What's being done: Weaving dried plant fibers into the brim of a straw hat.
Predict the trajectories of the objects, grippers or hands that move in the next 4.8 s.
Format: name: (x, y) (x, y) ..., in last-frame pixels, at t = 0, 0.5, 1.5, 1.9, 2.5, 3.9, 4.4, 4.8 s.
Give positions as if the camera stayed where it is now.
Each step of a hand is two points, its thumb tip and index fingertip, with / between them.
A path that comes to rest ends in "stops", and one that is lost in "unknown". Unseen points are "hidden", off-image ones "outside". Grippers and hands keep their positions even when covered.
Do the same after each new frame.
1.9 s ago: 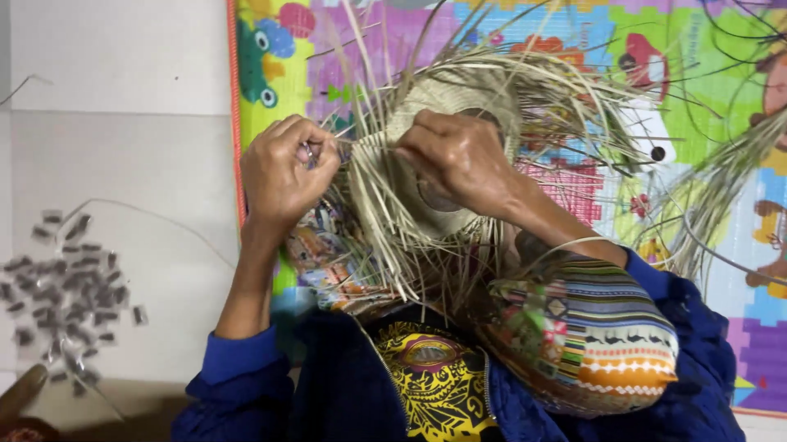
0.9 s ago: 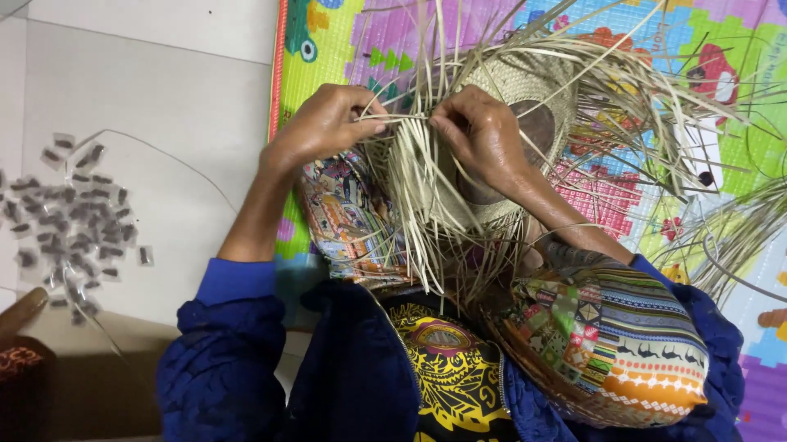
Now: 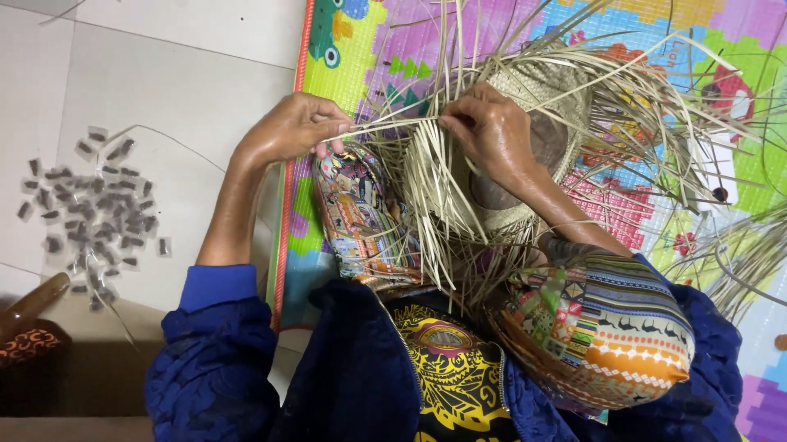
left hand: (344, 128)/(347, 129) (406, 146)/(413, 136) (424, 122)/(421, 127) (425, 123)/(421, 127) (431, 118)/(426, 120) (426, 121)/(418, 124) (428, 120)/(420, 125) (423, 129)/(424, 127)
right hand: (446, 116)/(450, 116) (443, 129)/(451, 123) (598, 96)/(599, 102) unknown

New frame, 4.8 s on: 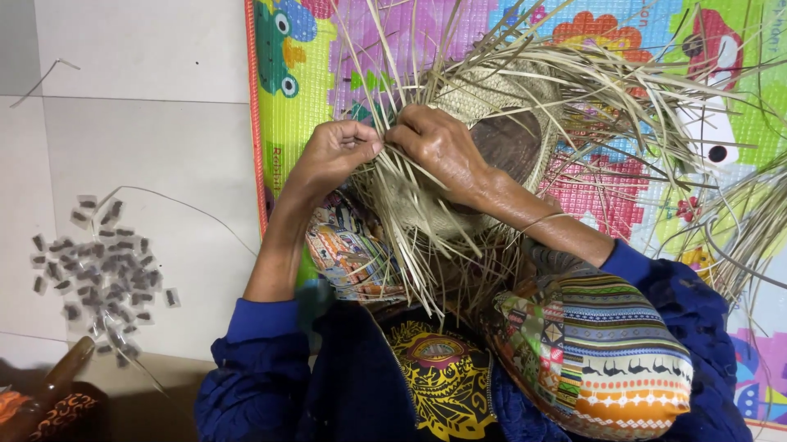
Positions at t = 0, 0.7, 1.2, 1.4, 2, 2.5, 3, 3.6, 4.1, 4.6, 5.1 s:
left hand: (380, 145)/(383, 142) (379, 151)/(382, 143) (380, 147)/(385, 144) (383, 143)/(380, 142) (381, 145)/(383, 143) (376, 141)/(378, 134) (385, 138)/(385, 141) (378, 130)/(378, 133) (382, 132)/(379, 143) (385, 130)/(383, 126) (387, 127)/(385, 136)
right hand: (398, 143)/(396, 137) (387, 135)/(389, 123) (385, 141)/(388, 141) (387, 141)/(388, 140) (387, 130)/(384, 125) (387, 140)/(389, 133) (390, 122)/(391, 119) (394, 143)/(396, 134) (393, 119)/(395, 118) (403, 128)/(402, 122) (404, 139)/(404, 133)

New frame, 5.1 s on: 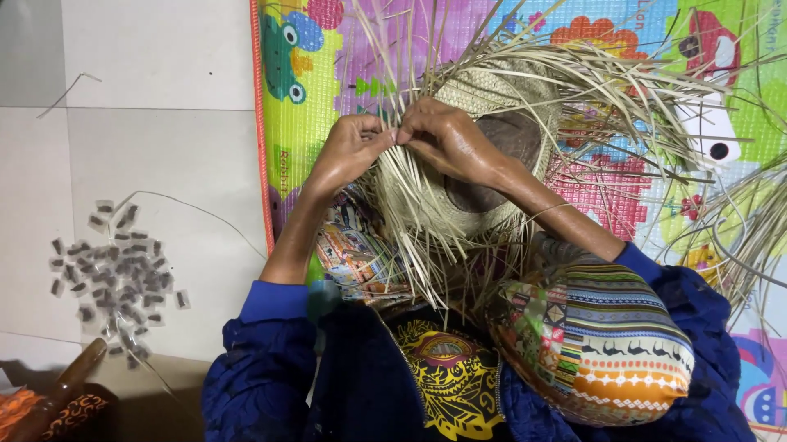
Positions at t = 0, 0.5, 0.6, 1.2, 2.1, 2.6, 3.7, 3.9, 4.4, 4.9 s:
partly woven straw hat: (480, 152) (478, 155) (478, 155) (477, 154) (484, 158) (474, 158) (466, 154) stops
right hand: (408, 144)/(408, 138) (416, 154)/(413, 131) (413, 158)/(414, 134) (409, 157)/(411, 133) (415, 128)/(416, 129) (417, 130)/(424, 127) (430, 197)/(430, 194) (441, 203)/(446, 207) (458, 227)/(474, 241) (502, 190)/(516, 200)

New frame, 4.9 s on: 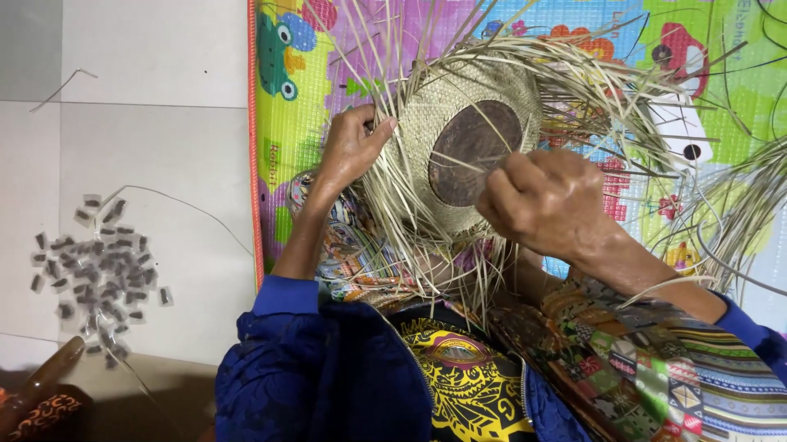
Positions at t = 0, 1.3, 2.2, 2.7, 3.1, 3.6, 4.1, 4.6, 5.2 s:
left hand: (391, 116)/(385, 130) (402, 126)/(383, 133) (407, 128)/(400, 127) (406, 129)/(395, 117) (403, 132)/(390, 124) (403, 133)/(398, 122) (398, 146)/(398, 132) (377, 147)/(376, 149) (371, 129)/(377, 127)
right hand: (500, 180)/(514, 190) (408, 271)/(393, 286) (420, 141)/(411, 123) (423, 131)/(416, 113) (420, 132)/(410, 112) (416, 137)/(409, 122) (370, 169)/(367, 165) (361, 200)/(330, 174) (400, 131)/(404, 125)

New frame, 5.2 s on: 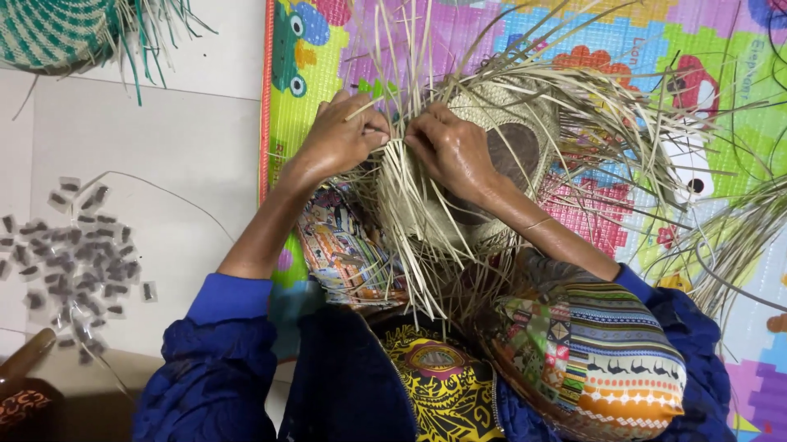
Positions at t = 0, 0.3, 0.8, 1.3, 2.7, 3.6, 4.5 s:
left hand: (381, 137)/(387, 135) (384, 147)/(396, 147) (380, 138)/(380, 119) (383, 142)/(383, 119) (388, 144)/(389, 132) stops
right hand: (409, 140)/(413, 134) (406, 140)/(409, 136) (414, 160)/(415, 144) (407, 159)/(405, 137) (391, 131)/(399, 122) (399, 145)/(401, 139) (401, 139)/(406, 131)

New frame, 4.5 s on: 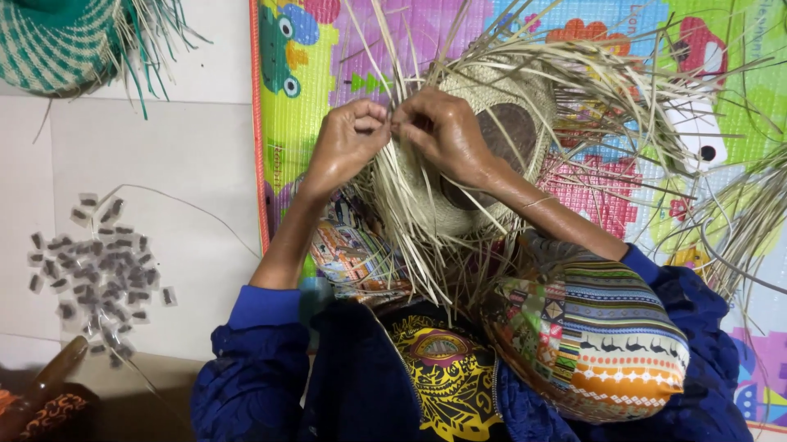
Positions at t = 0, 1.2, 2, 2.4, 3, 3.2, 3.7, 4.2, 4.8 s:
partly woven straw hat: (475, 147) (466, 148) (453, 137) (446, 138) (452, 142) (457, 145) (468, 140) stops
left hand: (390, 129)/(390, 122) (391, 120)/(379, 128) (311, 162)/(334, 129) (330, 157)/(344, 121) (373, 122)/(362, 123) (376, 122)/(372, 127) (387, 129)/(383, 126) (392, 125)/(387, 122) (389, 121)/(386, 131)
right hand: (397, 129)/(400, 121) (408, 139)/(404, 136) (428, 176)/(417, 154) (429, 211)/(409, 185) (456, 203)/(432, 182) (431, 176)/(429, 152) (395, 127)/(392, 111) (385, 122)/(388, 121) (416, 142)/(405, 131)

